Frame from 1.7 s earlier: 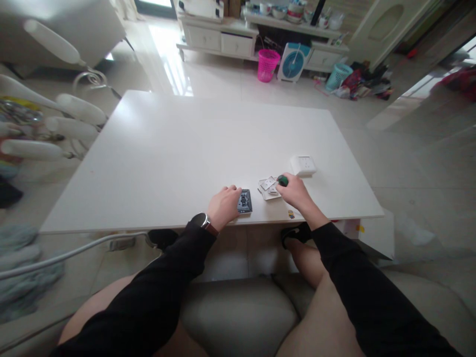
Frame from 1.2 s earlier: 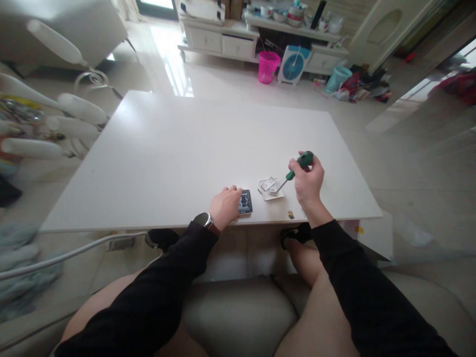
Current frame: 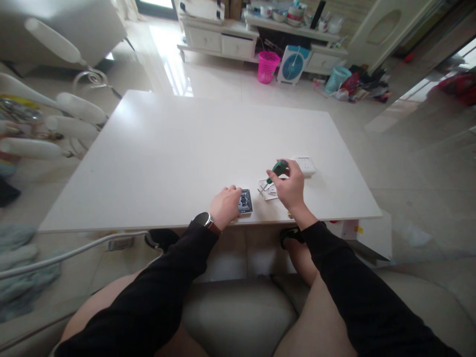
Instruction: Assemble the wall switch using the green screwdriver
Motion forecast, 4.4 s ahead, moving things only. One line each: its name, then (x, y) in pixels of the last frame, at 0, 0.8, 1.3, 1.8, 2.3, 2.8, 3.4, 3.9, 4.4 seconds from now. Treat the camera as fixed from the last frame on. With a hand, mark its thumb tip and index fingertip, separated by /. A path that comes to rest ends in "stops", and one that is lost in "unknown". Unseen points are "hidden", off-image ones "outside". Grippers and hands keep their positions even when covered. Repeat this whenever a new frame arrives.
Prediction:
green-handled screwdriver: (276, 172) (280, 170) (281, 170) (278, 170) (278, 165) (266, 168) (254, 166) (251, 164) (248, 167)
dark wall switch module in white base: (244, 201) (244, 201) (244, 201) (244, 201) (244, 201) (244, 201) (244, 201) (237, 206) (235, 205)
left hand: (238, 214)/(240, 199) (247, 197)/(250, 189) (247, 193)/(248, 197) (247, 194)/(245, 199) (250, 198)/(249, 188) (267, 183)/(271, 157) (254, 176)/(255, 153) (251, 173)/(251, 149) (250, 176)/(250, 156)
right hand: (268, 169)/(275, 163) (286, 155)/(291, 155) (288, 155)/(292, 156) (281, 157)/(287, 151) (273, 165)/(290, 146) (259, 173)/(272, 155) (252, 204)/(253, 181) (240, 216)/(240, 193) (238, 216)/(239, 194)

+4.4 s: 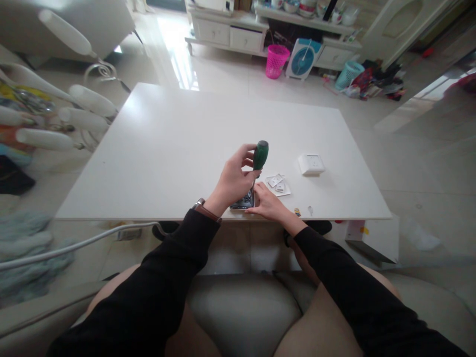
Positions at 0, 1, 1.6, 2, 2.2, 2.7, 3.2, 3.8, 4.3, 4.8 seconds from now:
green-handled screwdriver: (259, 162) (257, 163) (259, 165) (258, 165) (259, 166) (256, 167) (245, 157) (246, 157) (240, 177) (242, 189)
left hand: (260, 171)/(261, 150) (256, 172)/(259, 153) (258, 175)/(262, 159) (256, 176)/(261, 160) (256, 177)/(261, 162) (259, 175)/(261, 161) (253, 161)/(251, 142) (253, 159)/(252, 142) (242, 190)/(237, 182) (233, 208)/(237, 194)

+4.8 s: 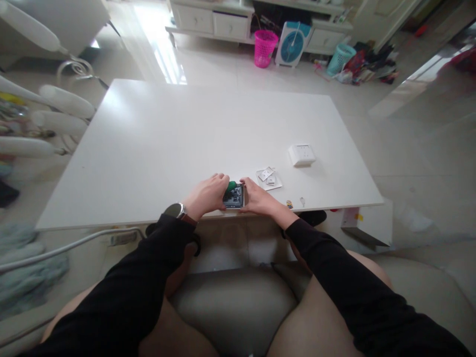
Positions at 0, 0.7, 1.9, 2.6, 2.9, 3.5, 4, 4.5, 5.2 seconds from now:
green-handled screwdriver: (231, 185) (232, 188) (222, 185) (219, 181) (221, 182) (225, 185) stops
right hand: (239, 212)/(237, 184) (239, 212)/(236, 186) (236, 192)/(237, 185) (234, 189)/(237, 186) (235, 191)/(239, 187) (239, 197)/(241, 188) (238, 197)/(241, 188) (234, 195)/(238, 187) (235, 192)/(238, 186)

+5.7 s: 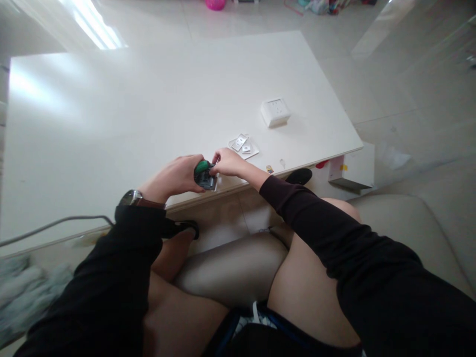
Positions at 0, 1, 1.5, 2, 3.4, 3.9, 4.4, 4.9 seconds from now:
green-handled screwdriver: (202, 167) (207, 170) (208, 170) (209, 167) (174, 140) (180, 139) stops
left hand: (206, 188)/(202, 174) (207, 189)/(207, 174) (209, 188)/(208, 173) (209, 186)/(210, 170) (149, 100)/(172, 121) (161, 107)/(180, 124) (158, 103)/(179, 124) (165, 104)/(179, 124)
right hand: (213, 174)/(212, 167) (215, 176)/(213, 164) (216, 175)/(214, 164) (220, 168)/(216, 160) (216, 186)/(210, 163) stops

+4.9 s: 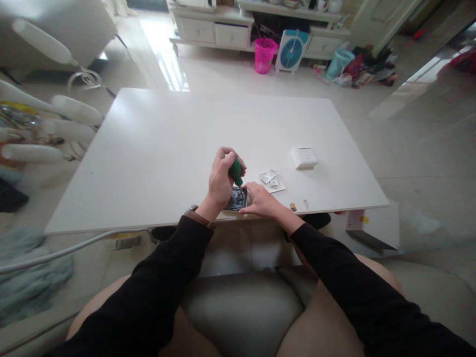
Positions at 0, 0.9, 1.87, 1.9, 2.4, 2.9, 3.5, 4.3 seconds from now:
green-handled screwdriver: (236, 173) (241, 177) (246, 176) stops
left hand: (234, 147)/(236, 161) (245, 150)/(248, 166) (249, 147)/(255, 164) (248, 147)/(254, 164) (244, 144)/(252, 164) (252, 150)/(251, 168) (255, 152)/(254, 170) (248, 149)/(255, 166)

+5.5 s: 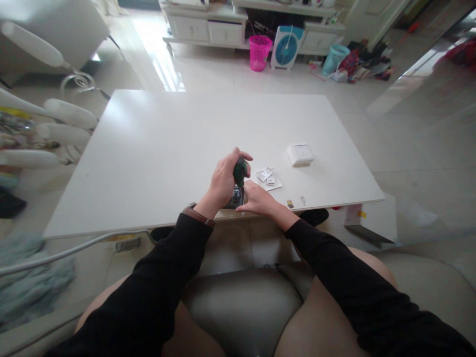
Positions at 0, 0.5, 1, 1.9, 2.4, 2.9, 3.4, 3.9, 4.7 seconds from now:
left hand: (238, 145)/(248, 164) (245, 152)/(248, 169) (248, 154)/(246, 170) (245, 149)/(246, 167) (241, 145)/(248, 164) (239, 143)/(249, 165) (248, 149)/(249, 170) (246, 149)/(245, 169) (243, 147)/(245, 178)

